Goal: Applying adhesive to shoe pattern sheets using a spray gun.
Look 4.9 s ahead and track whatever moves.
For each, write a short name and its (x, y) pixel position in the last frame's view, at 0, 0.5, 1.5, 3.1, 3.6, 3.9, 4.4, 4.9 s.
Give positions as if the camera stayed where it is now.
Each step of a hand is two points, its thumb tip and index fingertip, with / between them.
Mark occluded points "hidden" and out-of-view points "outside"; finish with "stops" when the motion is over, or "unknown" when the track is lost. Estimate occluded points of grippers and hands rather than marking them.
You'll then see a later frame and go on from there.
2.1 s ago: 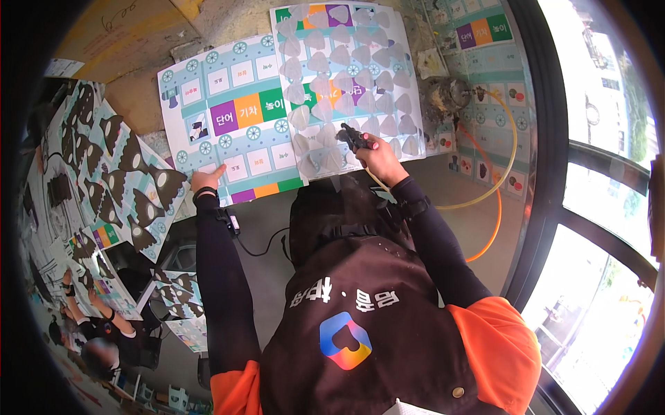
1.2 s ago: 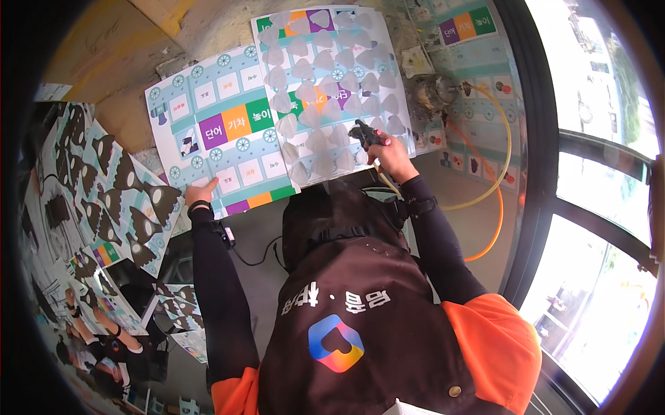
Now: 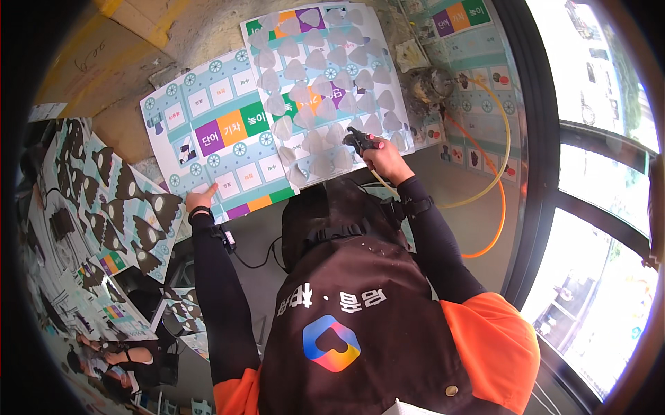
black spray gun with hose: (361, 141) (359, 133) (375, 144) (379, 129) (380, 134) (394, 130) (391, 129) (397, 125)
right hand: (366, 153)/(367, 152) (364, 150)/(365, 147) (379, 159)/(377, 157) (383, 144)/(383, 140) (386, 147)/(387, 144) (396, 148)/(393, 146) (397, 143)/(398, 144) (400, 140)/(402, 140)

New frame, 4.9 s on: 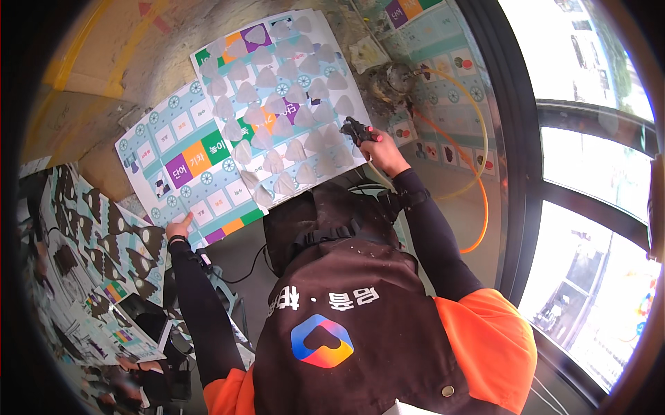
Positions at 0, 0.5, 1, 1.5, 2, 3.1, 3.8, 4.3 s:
black spray gun with hose: (357, 131) (356, 136) (368, 136) (374, 130) (375, 128) (377, 130) (371, 107) (370, 111)
right hand: (363, 146)/(365, 145) (361, 150)/(363, 150) (373, 152)/(369, 151) (379, 146)/(382, 151) (379, 142)/(381, 146) (379, 146)/(382, 150) (373, 122)/(370, 119) (371, 128)/(369, 127)

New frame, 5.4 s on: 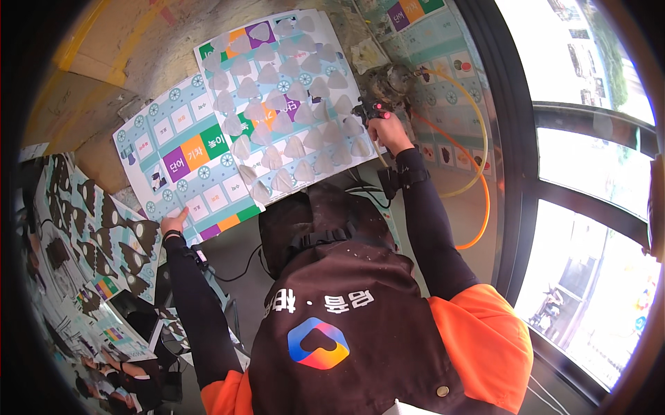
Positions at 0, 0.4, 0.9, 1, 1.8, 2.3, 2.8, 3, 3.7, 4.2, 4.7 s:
black spray gun with hose: (370, 110) (371, 112) (345, 103) (345, 103) (348, 102) (347, 108) (347, 103) (351, 113) (323, 106) (330, 108) (324, 108)
right hand: (371, 126)/(373, 132) (372, 127)/(375, 134) (350, 118)/(349, 119) (349, 117)/(351, 120) (352, 117)/(354, 122) (352, 121)/(354, 127) (353, 117)/(356, 122) (355, 126)/(358, 130) (328, 120)/(331, 125) stops

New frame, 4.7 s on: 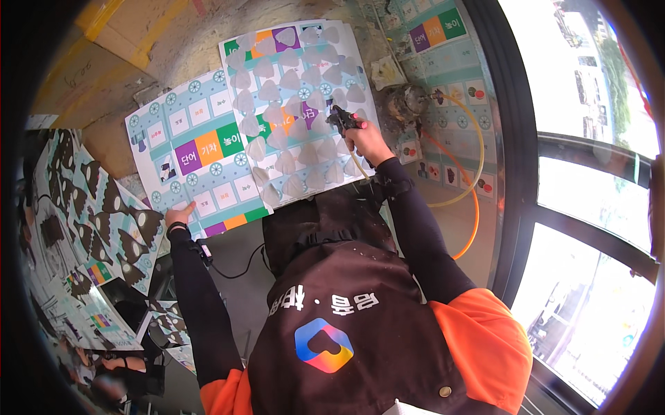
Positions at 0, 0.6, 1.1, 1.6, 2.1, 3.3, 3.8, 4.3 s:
black spray gun with hose: (342, 119) (339, 124) (346, 118) (328, 126) (315, 129) (323, 126) (325, 132) (317, 128)
right hand: (348, 134)/(349, 137) (346, 137)/(350, 143) (352, 133)/(353, 135) (335, 143)/(334, 143) (323, 141)/(327, 146) (328, 138)/(331, 141) (332, 144)/(335, 146) (323, 141)/(327, 146)

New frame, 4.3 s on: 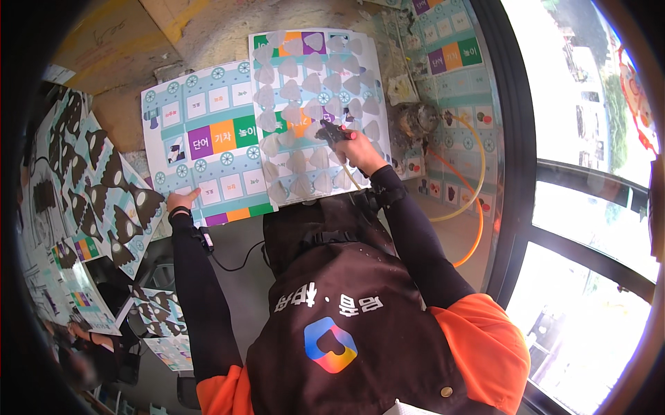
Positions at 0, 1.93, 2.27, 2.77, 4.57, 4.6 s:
black spray gun with hose: (334, 133) (348, 146) (315, 140) (312, 140) (321, 142) (321, 142)
left hand: (199, 190)/(182, 197) (276, 153)/(270, 145) (198, 186)/(183, 194) (202, 188)/(187, 196) unknown
right hand: (338, 146)/(341, 151) (351, 164)/(347, 155) (320, 156)/(316, 147) (317, 152)/(319, 155) (325, 153)/(326, 150) (325, 155)/(325, 152)

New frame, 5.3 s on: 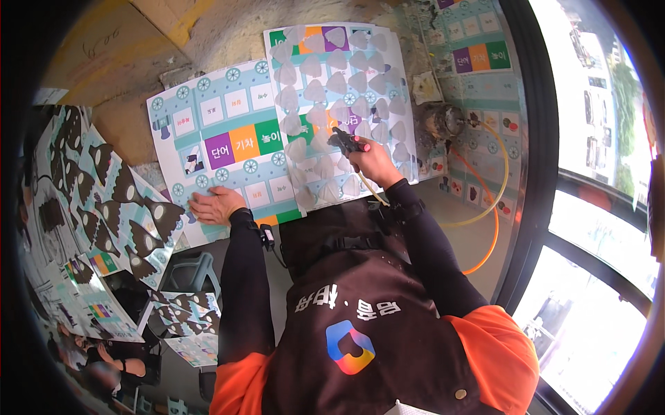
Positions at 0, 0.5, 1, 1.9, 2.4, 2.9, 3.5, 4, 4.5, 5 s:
black spray gun with hose: (346, 142) (314, 122) (309, 127) (315, 128) (316, 124) (317, 130) (345, 113) (342, 122) (341, 118) (337, 116)
right hand: (352, 156)/(352, 154) (319, 140)/(318, 135) (314, 139)/(315, 138) (319, 143)/(321, 139) (321, 142)/(321, 136) (322, 143)/(321, 137) (347, 129)/(347, 128) (345, 138)/(347, 140) (345, 133)/(345, 134) (342, 131)/(343, 134)

